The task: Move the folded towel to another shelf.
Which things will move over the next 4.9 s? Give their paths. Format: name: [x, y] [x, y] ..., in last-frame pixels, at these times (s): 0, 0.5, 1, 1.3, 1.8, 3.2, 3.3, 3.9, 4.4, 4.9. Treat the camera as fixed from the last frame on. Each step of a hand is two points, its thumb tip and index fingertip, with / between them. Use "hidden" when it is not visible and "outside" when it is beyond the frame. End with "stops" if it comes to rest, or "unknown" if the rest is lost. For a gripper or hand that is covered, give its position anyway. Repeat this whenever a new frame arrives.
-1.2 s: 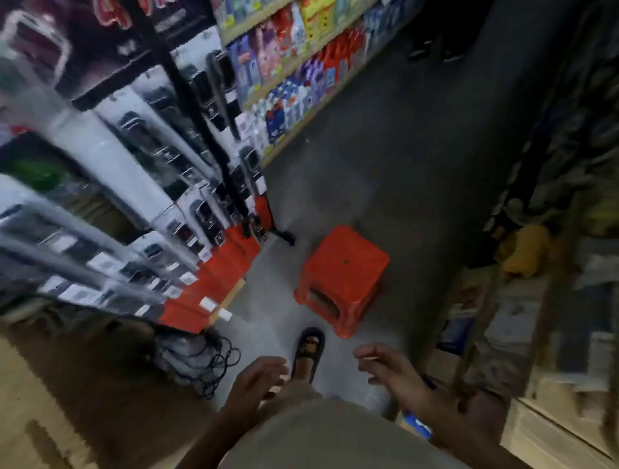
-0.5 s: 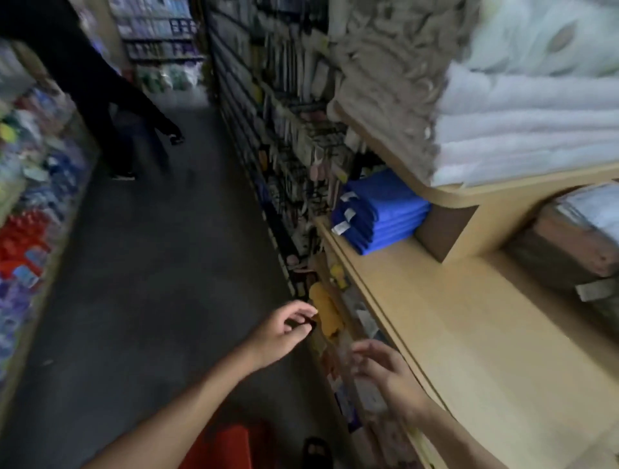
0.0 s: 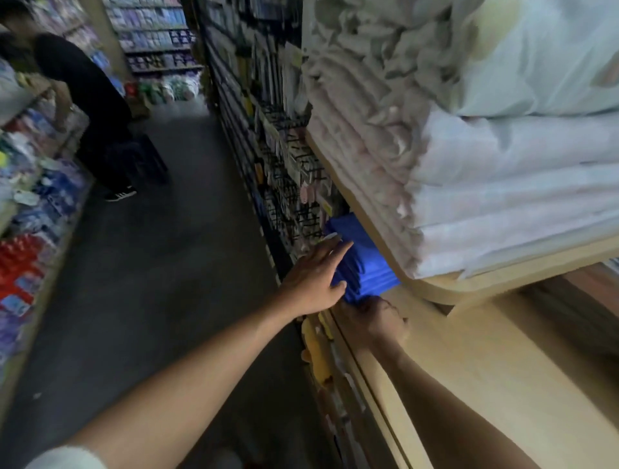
stack of folded blue towels: [360, 259] [365, 278] [464, 434] outside [504, 454] hidden hidden hidden hidden hidden
left hand: [346, 282]/[348, 239] [358, 316]/[368, 278] outside/[481, 446] outside [514, 414]/[431, 328] unknown
right hand: [346, 300]/[365, 313] [377, 332]/[381, 337] outside outside [502, 416]/[454, 426] unknown

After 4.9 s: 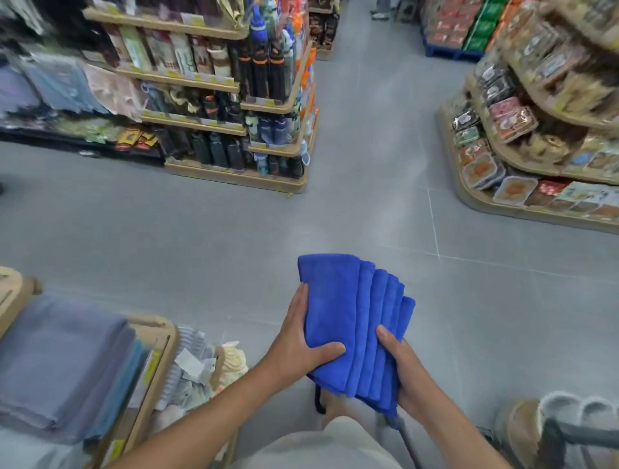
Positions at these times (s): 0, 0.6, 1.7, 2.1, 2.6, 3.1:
stack of folded blue towels: [353, 327] [248, 163] outside outside outside outside
left hand: [349, 340]/[318, 276] [245, 159]/[201, 148] outside outside outside outside
right hand: [368, 325]/[357, 317] [255, 154]/[249, 164] outside outside outside outside

